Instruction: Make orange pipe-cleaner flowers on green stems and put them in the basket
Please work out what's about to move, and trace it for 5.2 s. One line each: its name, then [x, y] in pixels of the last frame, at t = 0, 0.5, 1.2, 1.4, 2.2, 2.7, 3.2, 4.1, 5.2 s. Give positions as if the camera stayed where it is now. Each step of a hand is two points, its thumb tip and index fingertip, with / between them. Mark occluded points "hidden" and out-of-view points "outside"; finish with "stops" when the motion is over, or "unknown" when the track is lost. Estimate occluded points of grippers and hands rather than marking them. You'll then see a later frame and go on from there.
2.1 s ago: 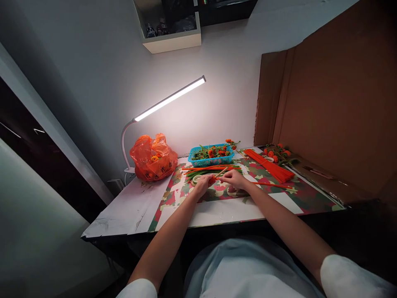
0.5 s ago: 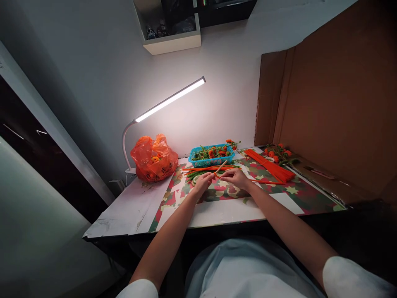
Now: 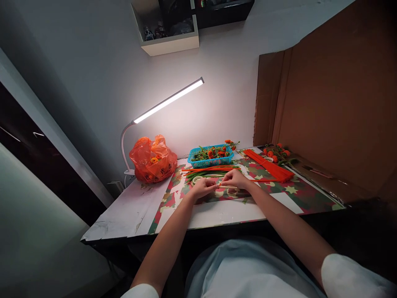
orange pipe cleaner: [252, 180] [247, 174] [245, 180] [250, 182] [252, 183] [253, 183] [253, 181] [251, 180] [240, 167]
thin wooden stick: [222, 186] [220, 176] [219, 171] [220, 170] [222, 179] [223, 180] [222, 185] [222, 187] [220, 178]
left hand: [220, 186]/[212, 192] [216, 177]/[213, 185] [214, 172]/[212, 182] [216, 173]/[212, 182] [218, 180]/[210, 186] [217, 179]/[211, 187] [218, 185]/[209, 189] [219, 187]/[214, 193] [218, 180]/[213, 189]
right hand: [219, 185]/[222, 185] [219, 176]/[222, 180] [216, 177]/[216, 178] [217, 177]/[217, 179] [217, 181]/[218, 183] [218, 183]/[218, 183] [220, 185]/[222, 187] [220, 185]/[224, 188] [221, 178]/[222, 180]

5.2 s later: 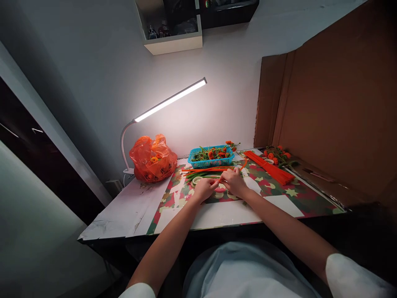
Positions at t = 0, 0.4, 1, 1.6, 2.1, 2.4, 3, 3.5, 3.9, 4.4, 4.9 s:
orange pipe cleaner: [241, 169] [238, 168] [219, 173] [222, 186] [221, 184] [219, 181] [216, 175] [219, 182] stops
thin wooden stick: [220, 179] [220, 181] [219, 167] [229, 187] [223, 184] [221, 179] [221, 171] [224, 181] [227, 185] [225, 186] [223, 184]
left hand: [218, 181]/[213, 190] [218, 181]/[211, 189] [215, 171]/[211, 181] [220, 187]/[212, 192] [219, 185]/[212, 192] [218, 182]/[212, 190] [216, 175]/[209, 184] [216, 183]/[209, 189] [219, 186]/[211, 191] stops

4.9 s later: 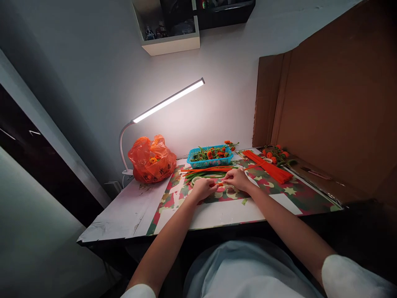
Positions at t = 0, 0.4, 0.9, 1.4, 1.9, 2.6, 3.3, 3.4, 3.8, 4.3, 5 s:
orange pipe cleaner: [220, 184] [216, 178] [213, 174] [221, 187] [219, 184] [216, 178] [217, 178] [218, 180] [220, 185] [219, 184] [218, 178]
thin wooden stick: [223, 184] [219, 177] [218, 170] [227, 188] [223, 184] [219, 176] [222, 176] [223, 180] [226, 185] [224, 184] [221, 177]
left hand: [218, 185]/[212, 191] [215, 179]/[211, 188] [214, 174]/[208, 182] [217, 187]/[210, 191] [216, 185]/[210, 191] [214, 180]/[208, 188] [216, 178]/[209, 186] [216, 181]/[208, 188] [215, 186]/[208, 190] [214, 185]/[207, 190] [215, 180]/[208, 188]
right hand: [222, 180]/[224, 182] [220, 177]/[222, 180] [221, 173]/[219, 175] [224, 186]/[226, 186] [221, 181]/[224, 182] [221, 179]/[222, 181] [222, 180]/[222, 182] [223, 183]/[223, 184] [224, 185]/[225, 185] [223, 181]/[225, 181] [223, 174]/[225, 179]

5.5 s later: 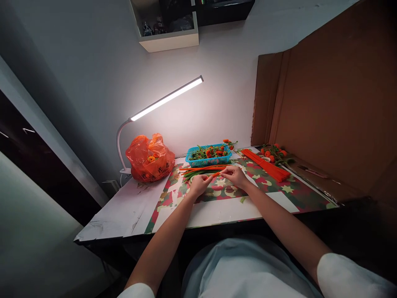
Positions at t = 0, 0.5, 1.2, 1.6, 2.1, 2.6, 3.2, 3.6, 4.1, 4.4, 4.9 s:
orange pipe cleaner: [215, 175] [217, 175] [219, 183] [219, 183] [216, 176] [215, 173] [218, 182] [218, 183] [217, 177] [216, 175] [215, 172]
thin wooden stick: [220, 172] [221, 172] [225, 183] [224, 183] [220, 174] [220, 170] [224, 181] [223, 183] [221, 176] [220, 174] [220, 169]
left hand: [213, 176]/[206, 184] [213, 176]/[206, 184] [214, 184]/[207, 189] [214, 184]/[208, 190] [213, 177]/[206, 186] [212, 175]/[205, 183] [212, 183]/[205, 188] [213, 184]/[206, 189] [213, 180]/[206, 187] [212, 177]/[205, 185] [211, 174]/[206, 182]
right hand: [219, 173]/[221, 176] [221, 176]/[221, 178] [223, 183]/[224, 183] [223, 181]/[226, 181] [221, 174]/[223, 178] [220, 173]/[221, 175] [223, 183]/[223, 182] [223, 181]/[225, 182] [223, 172]/[224, 177] [221, 173]/[221, 177] [221, 171]/[220, 174]

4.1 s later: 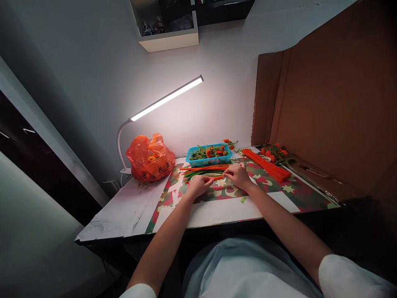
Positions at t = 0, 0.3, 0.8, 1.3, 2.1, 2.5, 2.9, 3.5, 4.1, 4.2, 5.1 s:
thin wooden stick: [221, 175] [220, 174] [220, 169] [225, 184] [223, 179] [222, 170] [220, 168] [224, 180] [224, 180] [223, 179] [222, 169]
right hand: [224, 172]/[225, 177] [221, 173]/[222, 177] [222, 171]/[221, 174] [224, 183]/[227, 183] [224, 174]/[227, 178] [223, 169]/[224, 173] [222, 171]/[222, 172] [225, 183]/[227, 182] [223, 177]/[228, 178] [223, 174]/[228, 177] [225, 170]/[225, 173]

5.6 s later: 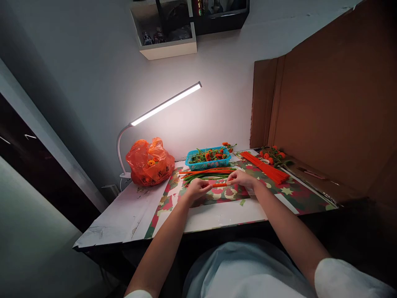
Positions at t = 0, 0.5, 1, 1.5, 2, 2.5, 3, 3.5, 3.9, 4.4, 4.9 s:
orange pipe cleaner: [219, 185] [219, 185] [219, 178] [217, 172] [220, 180] [222, 188] [222, 188] [219, 180] [216, 174] stops
thin wooden stick: [225, 184] [224, 185] [222, 176] [221, 168] [224, 179] [226, 188] [226, 189] [222, 179] [219, 171] stops
left hand: [213, 186]/[203, 191] [212, 186]/[205, 192] [214, 181]/[207, 190] [213, 175]/[208, 184] [214, 183]/[204, 189] [214, 189]/[203, 192] [214, 188]/[206, 193] [214, 182]/[205, 190] [214, 176]/[204, 185] [215, 176]/[212, 186] [213, 176]/[209, 186]
right hand: [226, 185]/[228, 185] [225, 182]/[227, 182] [226, 173]/[227, 176] [224, 170]/[224, 172] [228, 181]/[229, 182] [231, 190]/[232, 190] [230, 189]/[231, 189] [225, 177]/[227, 178] [223, 166]/[222, 169] [225, 165]/[225, 168] [223, 166]/[224, 165]

